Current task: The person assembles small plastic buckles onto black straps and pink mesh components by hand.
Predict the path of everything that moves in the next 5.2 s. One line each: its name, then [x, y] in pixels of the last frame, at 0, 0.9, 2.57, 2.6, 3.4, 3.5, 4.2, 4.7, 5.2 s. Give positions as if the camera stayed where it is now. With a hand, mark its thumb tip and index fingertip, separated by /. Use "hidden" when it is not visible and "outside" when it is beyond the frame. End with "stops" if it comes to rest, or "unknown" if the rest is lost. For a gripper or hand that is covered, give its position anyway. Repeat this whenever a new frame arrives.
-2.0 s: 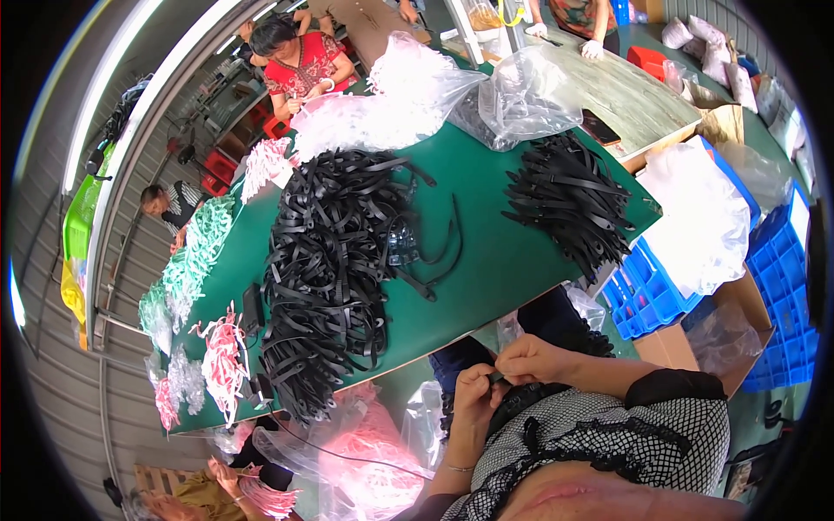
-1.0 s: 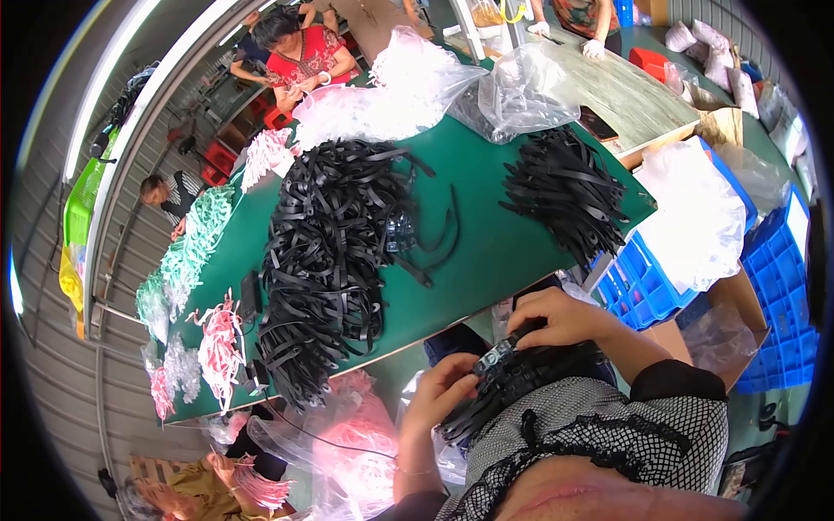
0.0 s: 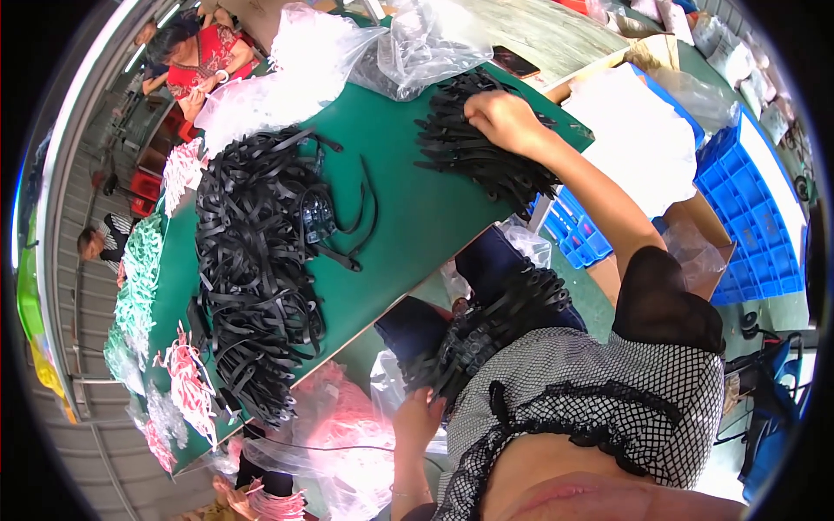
black strap: hidden hidden [432, 262] [431, 267] [427, 296] [426, 297] [427, 297] [437, 297] [433, 302]
clear plastic buckle: hidden hidden [379, 296] [385, 299] [405, 310] [405, 311] [414, 312] [419, 308] [420, 317]
left hand: [442, 401]/[431, 392] [406, 240]/[403, 235] [360, 293]/[377, 285] [363, 295]/[383, 289] [382, 309]/[409, 304] [382, 309]/[409, 304] [391, 311]/[415, 305] [409, 310]/[411, 307] [408, 317]/[413, 308]
right hand: [478, 125]/[476, 120] [465, 129]/[462, 115] [434, 268]/[424, 267] [434, 271]/[425, 270] [431, 302]/[423, 301] [430, 301]/[422, 301] [427, 302]/[418, 302] [430, 307]/[425, 295] [435, 324]/[424, 306]

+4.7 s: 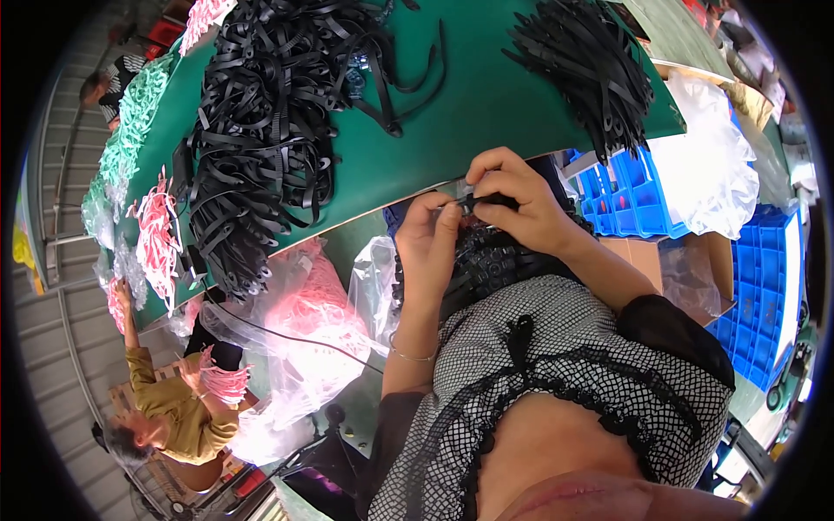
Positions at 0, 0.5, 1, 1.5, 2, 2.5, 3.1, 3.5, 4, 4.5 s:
black strap: [493, 201] [487, 204] [482, 208] [488, 210] [491, 199] [493, 235] [497, 221] [502, 210] [480, 207] [490, 210]
clear plastic buckle: [467, 204] [465, 216] [464, 227] [462, 218] [467, 220] [470, 223] [473, 227] [475, 230] [425, 212] [428, 215]
left hand: [454, 203]/[455, 200] [453, 210]/[461, 202] [443, 228]/[451, 235] [458, 223]/[448, 215] [477, 235]/[470, 230] [465, 244]/[474, 253] [472, 230]/[482, 242] [461, 230]/[477, 233] [407, 214]/[423, 208] [429, 214]/[432, 205]
right hand: [481, 208]/[480, 192] [478, 230]/[472, 204] [477, 238]/[470, 217] [479, 210]/[480, 197] [475, 224]/[484, 230] [491, 229]/[503, 243] [485, 247]/[475, 220] [488, 229]/[478, 210] [468, 219]/[465, 196] [467, 221]/[467, 196]

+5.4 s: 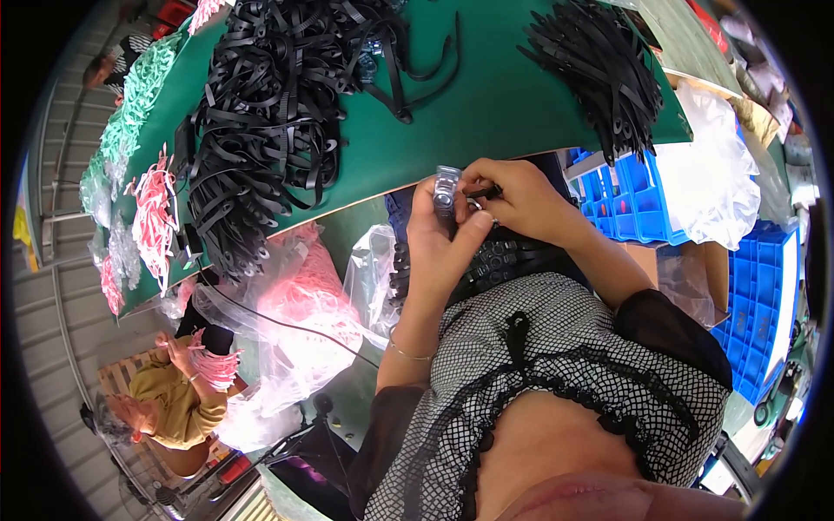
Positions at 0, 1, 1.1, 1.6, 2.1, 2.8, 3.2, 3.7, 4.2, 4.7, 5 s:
black strap: [487, 193] [478, 204] [478, 205] [468, 197] [477, 208] [476, 208] [477, 207] [474, 222] [482, 252] [504, 225] [494, 235]
clear plastic buckle: [446, 190] [460, 204] [462, 203] [459, 198] [465, 213] [456, 218] hidden hidden hidden hidden hidden
left hand: [468, 202]/[461, 183] [433, 197]/[458, 231] [439, 198]/[460, 230] [463, 203]/[467, 205] [457, 214]/[462, 202] [447, 215]/[448, 217] [463, 216]/[454, 213] [481, 236]/[478, 245] [463, 245]/[475, 255] [484, 229]/[495, 244] [473, 237]/[487, 252]
right hand: [481, 195]/[471, 178] [478, 192]/[476, 203] [477, 192]/[475, 204] [482, 197]/[483, 194] [475, 222]/[474, 203] [469, 223]/[464, 203] [476, 217]/[478, 200] [482, 223]/[491, 235] [491, 234]/[504, 251] [497, 247]/[489, 225] [493, 249]/[484, 232]

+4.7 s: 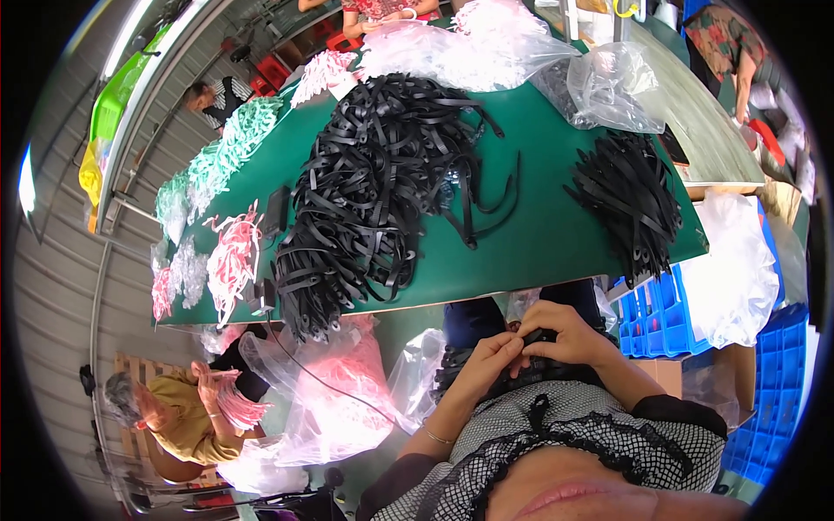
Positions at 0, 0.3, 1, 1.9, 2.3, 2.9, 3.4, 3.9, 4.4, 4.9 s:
black strap: [536, 337] [526, 345] [526, 320] hidden hidden hidden hidden hidden hidden hidden
black strap: hidden hidden hidden hidden hidden [642, 139] [684, 116] [597, 243] [545, 311] [541, 331]
clear plastic buckle: hidden hidden hidden hidden hidden hidden hidden [487, 247] [525, 303] [519, 310]
left hand: [520, 339]/[527, 352] [511, 344]/[520, 358] [497, 333]/[507, 334] [463, 412]/[464, 391] [476, 389]/[476, 371] [486, 222]/[486, 215] [444, 196]/[435, 196] [476, 250]/[486, 240] [509, 295]/[528, 300] [498, 298]/[526, 302]
right hand: [528, 354]/[523, 336] [524, 355]/[519, 341] [518, 337]/[515, 316] [597, 275]/[599, 268] [625, 164]/[630, 153] [639, 145]/[638, 139] [683, 119]/[680, 127] [593, 247]/[586, 252] [542, 311]/[543, 294] [548, 331]/[543, 312]

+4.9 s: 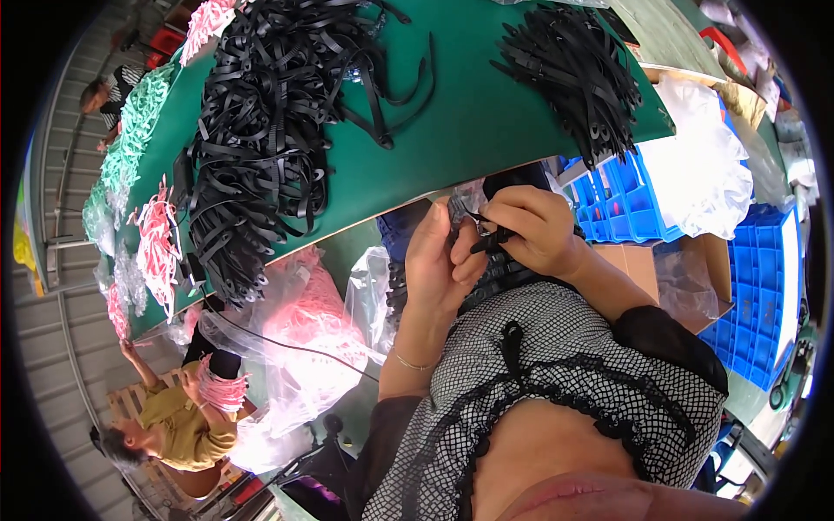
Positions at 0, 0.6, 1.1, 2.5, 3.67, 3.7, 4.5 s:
black strap: [491, 234] [485, 230] [505, 221] [499, 222] [496, 248] [495, 247] [494, 220]
clear plastic buckle: [457, 212] [466, 217] [466, 215] [466, 235] hidden hidden [467, 237]
left hand: [428, 202]/[465, 201] [443, 207]/[477, 214] [449, 209]/[477, 218] [449, 229]/[457, 235] [468, 253]/[477, 263] [463, 251]/[474, 261] [452, 235]/[473, 246]
right hand: [500, 232]/[489, 210] [491, 224]/[486, 202] [488, 222]/[487, 202] [479, 236]/[470, 224] [492, 240]/[500, 256] [493, 238]/[500, 254] [480, 244]/[471, 222]

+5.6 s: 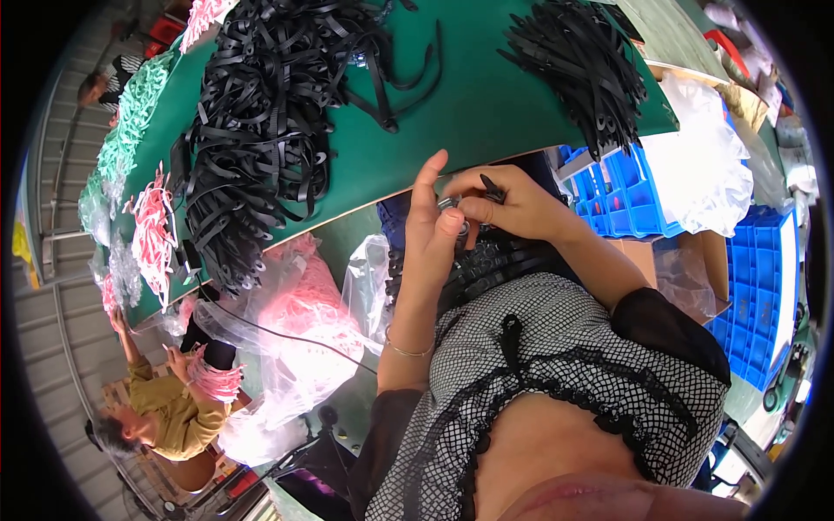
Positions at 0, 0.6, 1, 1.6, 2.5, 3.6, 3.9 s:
black strap: [491, 191] [477, 198] [487, 205] [466, 206] hidden [480, 220] [465, 230]
left hand: [457, 205]/[448, 159] [429, 197]/[453, 189] [440, 200]/[449, 193] [425, 202]/[456, 218] [461, 213]/[464, 215] [459, 222]/[459, 228] [453, 229]/[451, 233]
right hand: [463, 209]/[455, 205] [478, 198]/[475, 176] [476, 213]/[471, 200] [478, 210]/[479, 200] [475, 206]/[480, 208] [471, 233]/[465, 216] [470, 241]/[462, 224]

